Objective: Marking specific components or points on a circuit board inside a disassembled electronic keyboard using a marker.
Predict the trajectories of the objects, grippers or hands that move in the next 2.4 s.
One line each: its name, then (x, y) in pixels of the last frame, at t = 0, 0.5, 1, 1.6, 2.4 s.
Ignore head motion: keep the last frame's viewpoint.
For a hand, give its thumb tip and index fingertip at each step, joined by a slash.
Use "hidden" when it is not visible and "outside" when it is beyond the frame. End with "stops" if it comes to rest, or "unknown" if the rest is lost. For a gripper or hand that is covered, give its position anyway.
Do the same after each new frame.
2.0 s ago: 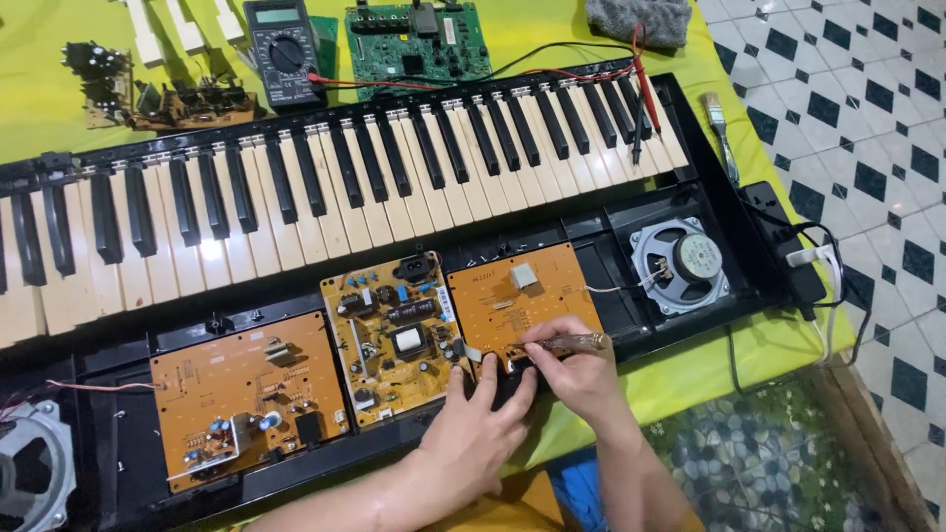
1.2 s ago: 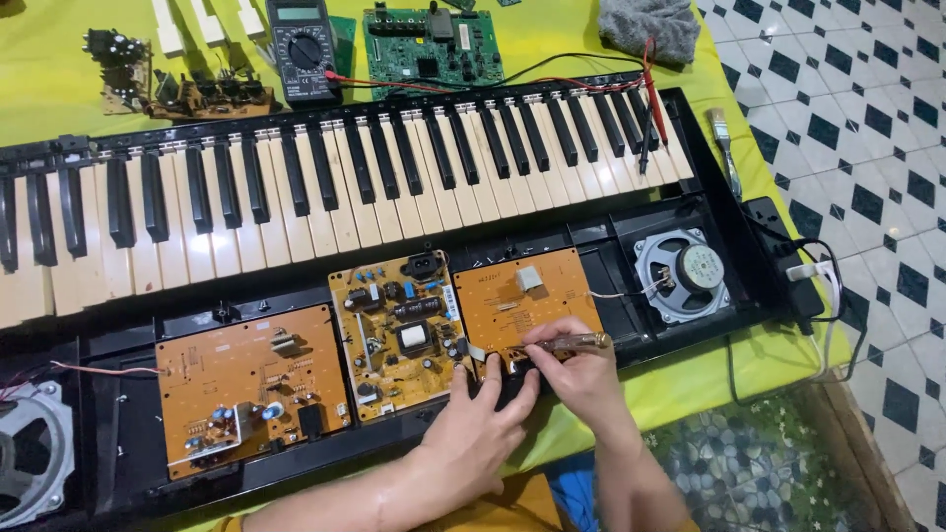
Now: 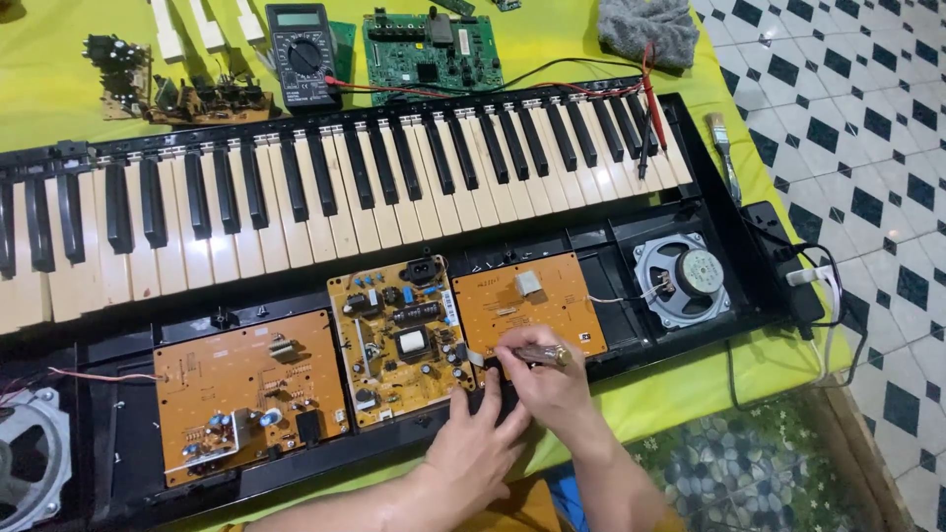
translucent pen-like marking tool with gold cap: (537, 355) (526, 355) (536, 352) (519, 343) (478, 326)
right hand: (498, 351)/(504, 342) (493, 356)/(499, 351) (495, 353)/(502, 345) (477, 342)/(479, 331) (448, 338)/(445, 331)

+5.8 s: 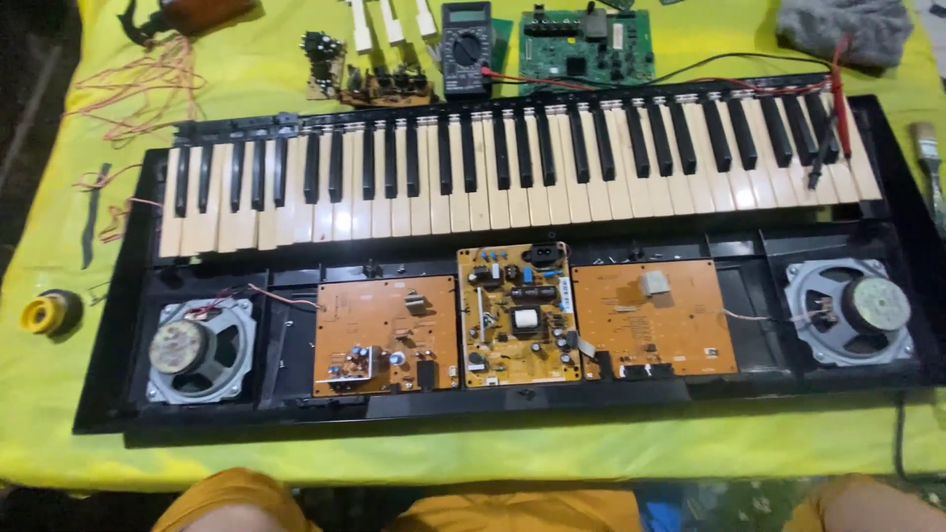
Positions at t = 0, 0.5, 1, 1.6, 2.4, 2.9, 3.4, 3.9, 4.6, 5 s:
translucent pen-like marking tool with gold cap: hidden hidden hidden (611, 297) (578, 313) (576, 321) (570, 320) (608, 313) (600, 272) (581, 301)

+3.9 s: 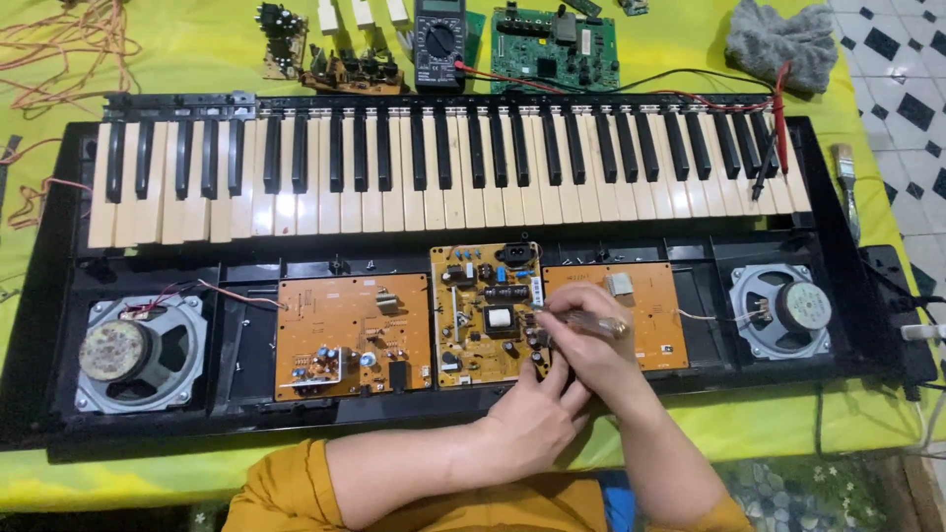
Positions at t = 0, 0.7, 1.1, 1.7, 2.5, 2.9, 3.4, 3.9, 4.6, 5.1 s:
translucent pen-like marking tool with gold cap: (590, 321) (582, 280) (563, 308) (569, 312) (543, 298) (569, 281) (559, 293) (566, 307) (562, 308) (583, 303)
right hand: (536, 314)/(546, 311) (549, 291)/(561, 263) (536, 313)/(539, 304) (538, 317)/(541, 309) (521, 314)/(524, 301) (542, 299)/(541, 294) (538, 306)/(541, 298) (541, 308)/(547, 310) (540, 308)/(548, 312) (547, 296)/(544, 280)

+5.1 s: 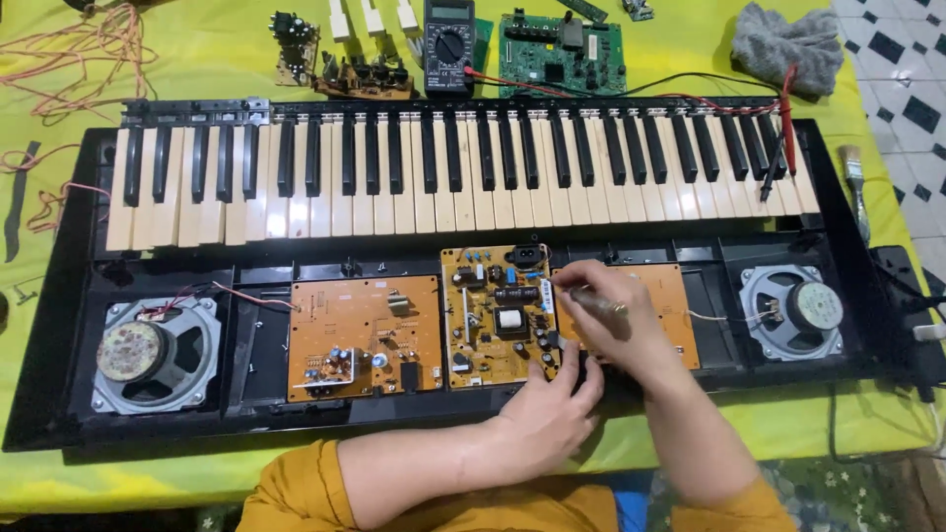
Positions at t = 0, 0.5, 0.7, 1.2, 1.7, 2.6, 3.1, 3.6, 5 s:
translucent pen-like marking tool with gold cap: (594, 303) (567, 276) (578, 279) (600, 267) (589, 260) (534, 270) (533, 271) (528, 254) (530, 257)
left hand: (591, 435)/(596, 403) (591, 444)/(596, 398) (592, 444)/(597, 397) (592, 439)/(594, 400) (596, 444)/(595, 397) (591, 442)/(595, 402) (593, 441)/(597, 399) (593, 443)/(598, 398) (479, 305)/(480, 283)
right hand: (558, 296)/(555, 281) (539, 283)/(535, 278) (550, 284)/(545, 279) (556, 272)/(560, 268) (555, 270)/(553, 260) (557, 277)/(545, 274) (548, 276)/(544, 272) (536, 267)/(529, 242) (545, 272)/(532, 244)

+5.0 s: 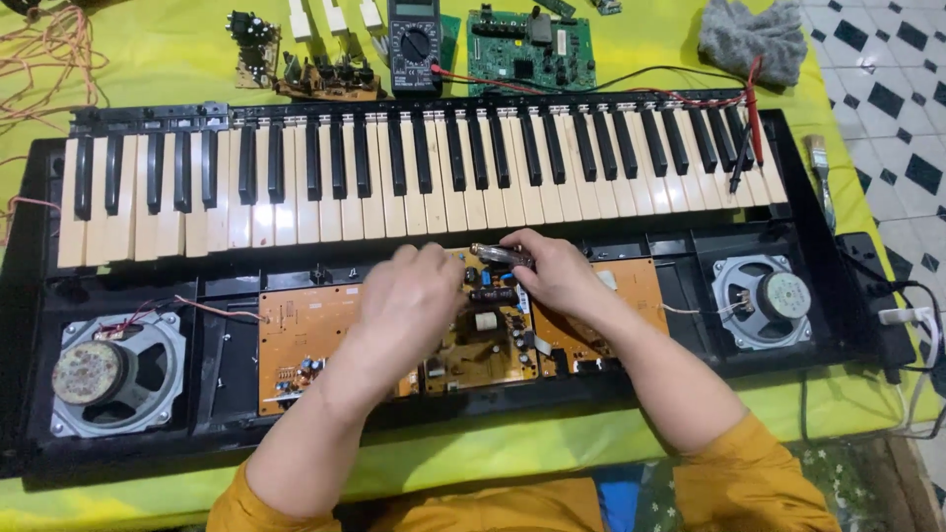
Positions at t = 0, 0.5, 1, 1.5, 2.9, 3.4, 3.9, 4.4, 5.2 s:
translucent pen-like marking tool with gold cap: (503, 254) (832, 184) (689, 265) (604, 285) (500, 264) (496, 281) (492, 292) (492, 302) (521, 266)
left hand: (451, 306)/(450, 283) (446, 342)/(429, 276) (452, 346)/(434, 277) (454, 346)/(442, 270) (535, 425)/(528, 349) stops
right hand: (518, 269)/(504, 241) (616, 259)/(617, 227) (640, 255)/(639, 257) (553, 295)/(564, 291) (468, 281)/(475, 279) (464, 295)/(469, 288) (464, 306)/(463, 298) (466, 306)/(460, 302) (501, 277)/(500, 277)

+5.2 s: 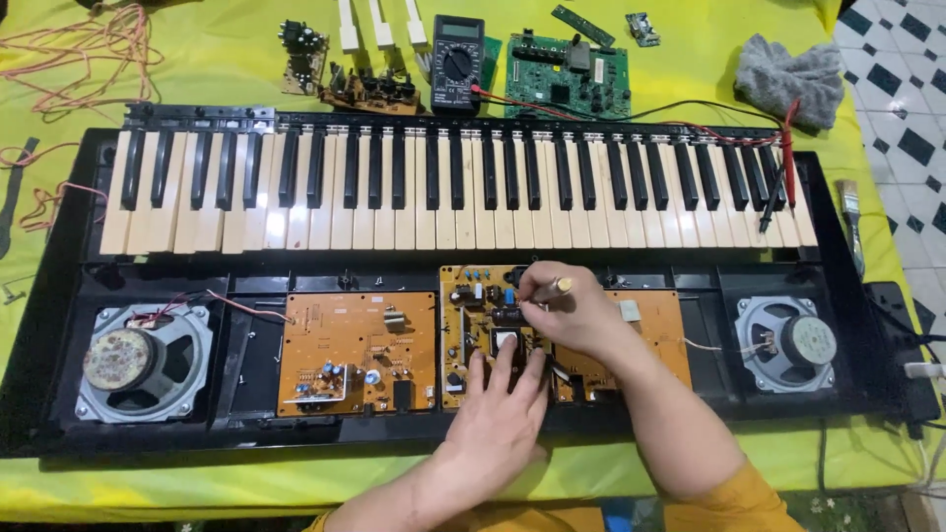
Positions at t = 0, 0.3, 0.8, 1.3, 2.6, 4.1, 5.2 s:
translucent pen-like marking tool with gold cap: (547, 293) (517, 286) (513, 275) (538, 267) (546, 272) (558, 274) (550, 292)
left hand: (550, 454)/(546, 380) (548, 448)/(546, 375) (549, 452)/(545, 378) (552, 454)/(545, 376) (537, 428)/(547, 379) (544, 436)/(545, 378) (533, 423)/(544, 376)
right hand: (526, 301)/(525, 302) (489, 285)/(494, 282) (486, 284)/(492, 285) (504, 287)/(505, 281) (526, 295)/(523, 283) (545, 293)/(539, 281) (524, 303)/(522, 292)

